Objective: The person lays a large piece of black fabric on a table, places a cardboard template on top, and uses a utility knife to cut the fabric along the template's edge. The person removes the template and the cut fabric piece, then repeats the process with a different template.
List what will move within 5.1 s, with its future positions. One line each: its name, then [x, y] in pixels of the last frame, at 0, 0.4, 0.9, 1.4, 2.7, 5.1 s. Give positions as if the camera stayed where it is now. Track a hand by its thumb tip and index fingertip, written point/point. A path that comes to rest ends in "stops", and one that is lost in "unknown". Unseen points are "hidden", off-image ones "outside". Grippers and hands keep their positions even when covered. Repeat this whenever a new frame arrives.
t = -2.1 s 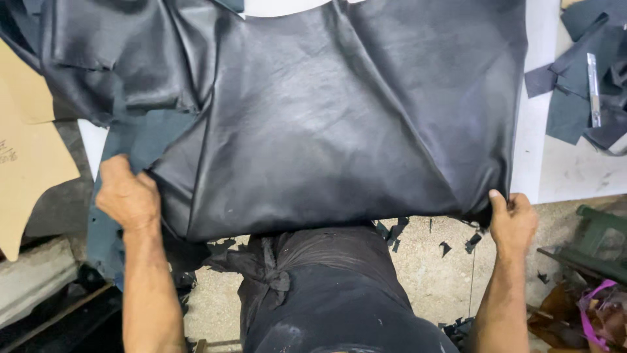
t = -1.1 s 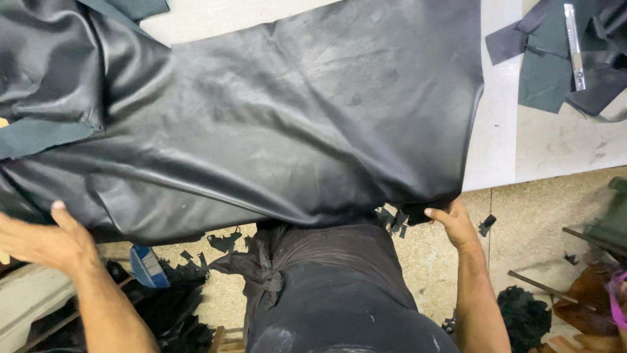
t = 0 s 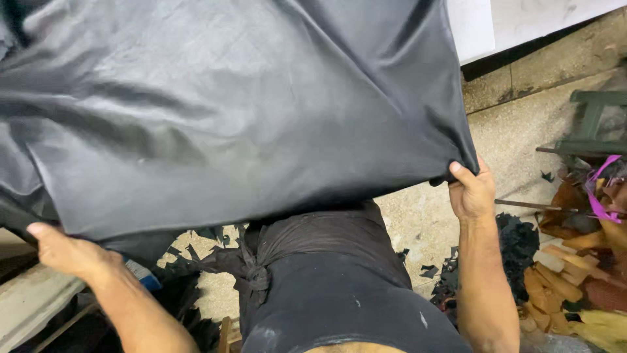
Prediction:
large black leather-like fabric: [245, 113] [228, 96] [204, 85] [222, 95] [219, 89] [219, 89]
left hand: [29, 227]/[61, 215] [50, 206]/[61, 213] [112, 218]/[94, 226] [207, 105]/[158, 80] [253, 58]/[214, 12] unknown
right hand: [452, 166]/[453, 149] [439, 156]/[445, 140] [442, 112]/[460, 94] [417, 31]/[436, 31] [331, 53]/[332, 26] [402, 3]/outside

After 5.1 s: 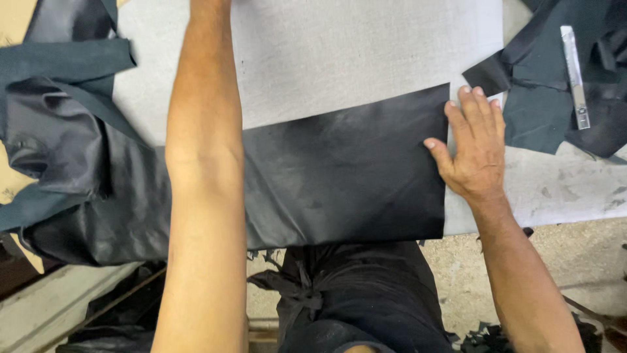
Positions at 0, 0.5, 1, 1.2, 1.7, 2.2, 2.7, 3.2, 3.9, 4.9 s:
rectangular cardboard template with hole: hidden hidden [367, 125] [369, 125] [372, 124] [354, 128] [399, 124] [423, 123] [390, 126] outside
silver utility knife: [575, 77] [575, 77] [570, 49] [569, 51] [500, 117] [452, 97] [409, 184] [303, 157] [387, 160] hidden
right hand: [427, 143]/[451, 107] [461, 125]/[474, 105] [563, 74]/[577, 52] [567, 78]/[583, 51] [498, 135]/[504, 116] [453, 108]/[455, 88] [416, 190]/[422, 178] [317, 153]/[318, 148] [398, 170]/[376, 156] unknown

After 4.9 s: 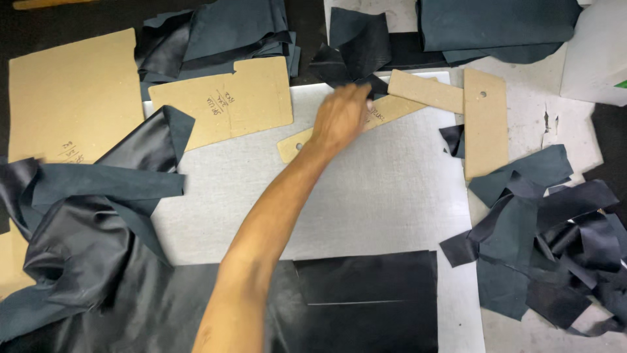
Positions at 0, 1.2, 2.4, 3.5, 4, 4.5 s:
large black leather-like fabric: [186, 309] [186, 309] [186, 309] [238, 309] [267, 289] [258, 282]
silver utility knife: hidden [451, 290] [316, 9] outside [475, 267] [471, 327]
rectangular cut fabric piece: [364, 278] [362, 266] hidden hidden hidden hidden
left hand: [369, 105]/[366, 88] [395, 338]/[398, 288] [158, 52]/[147, 50] [244, 276]/[233, 273] [259, 243]/[246, 219] [238, 269]/[209, 243]

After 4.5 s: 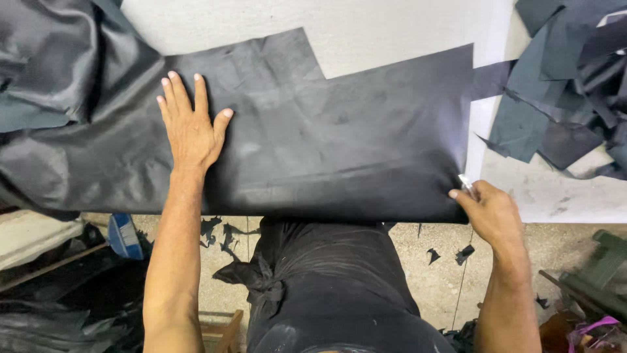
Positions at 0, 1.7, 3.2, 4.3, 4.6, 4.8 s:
rectangular cardboard template with hole: hidden hidden [478, 41] [404, 96] stops
silver utility knife: [467, 185] hidden hidden [514, 214] [457, 232] [439, 225]
left hand: [234, 111]/[198, 77] [176, 74]/[159, 36] [349, 195]/[344, 158] [379, 180]/[359, 142] [314, 235]/[310, 230] [300, 226]/[297, 220]

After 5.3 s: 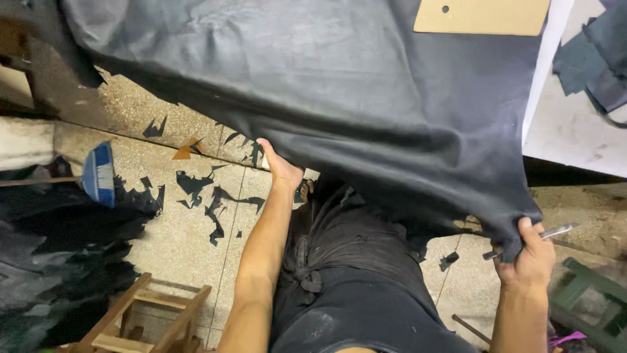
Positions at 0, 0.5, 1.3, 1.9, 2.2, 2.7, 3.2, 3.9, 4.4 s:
large black leather-like fabric: [333, 88] [327, 121] [332, 108] [320, 93] [311, 85] [297, 70] [281, 50] stops
rectangular cardboard template with hole: [482, 16] [482, 16] [482, 16] [482, 16] [482, 16] [482, 16] [474, 21] [479, 23] [443, 103]
silver utility knife: [534, 240] [537, 243] [550, 239] [537, 251] [519, 247] [472, 219] [499, 43] [516, 72] [471, 153]
left hand: [254, 134]/[286, 122] [276, 183]/[276, 180] [282, 185]/[280, 199] [266, 183]/[270, 196] [262, 188]/[264, 201] [265, 176]/[265, 186] [213, 107]/[212, 107] [407, 60]/[414, 17] [379, 128]/[396, 96]
right hand: [525, 223]/[520, 212] [530, 221]/[528, 214] [534, 218]/[534, 211] [510, 233]/[512, 229] [492, 232]/[493, 229] [467, 211]/[478, 211] [498, 47]/[509, 22] [508, 70]/[524, 51] [469, 145]/[479, 130]

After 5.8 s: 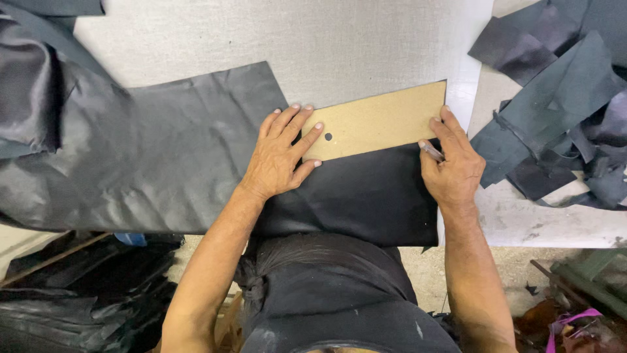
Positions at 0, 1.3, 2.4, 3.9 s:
large black leather-like fabric: [206, 152] [206, 152] [206, 152] [232, 150]
rectangular cardboard template with hole: [372, 122] [412, 113] [395, 117] hidden
silver utility knife: [432, 151] [334, 140] [327, 161] [504, 112]
left hand: [319, 164]/[321, 125] [389, 99]/[398, 105] [359, 123]/[395, 104] [336, 122]/[322, 115]
right hand: [427, 143]/[435, 122] [330, 146]/[334, 134] [349, 176]/[335, 158] [515, 111]/[516, 99]

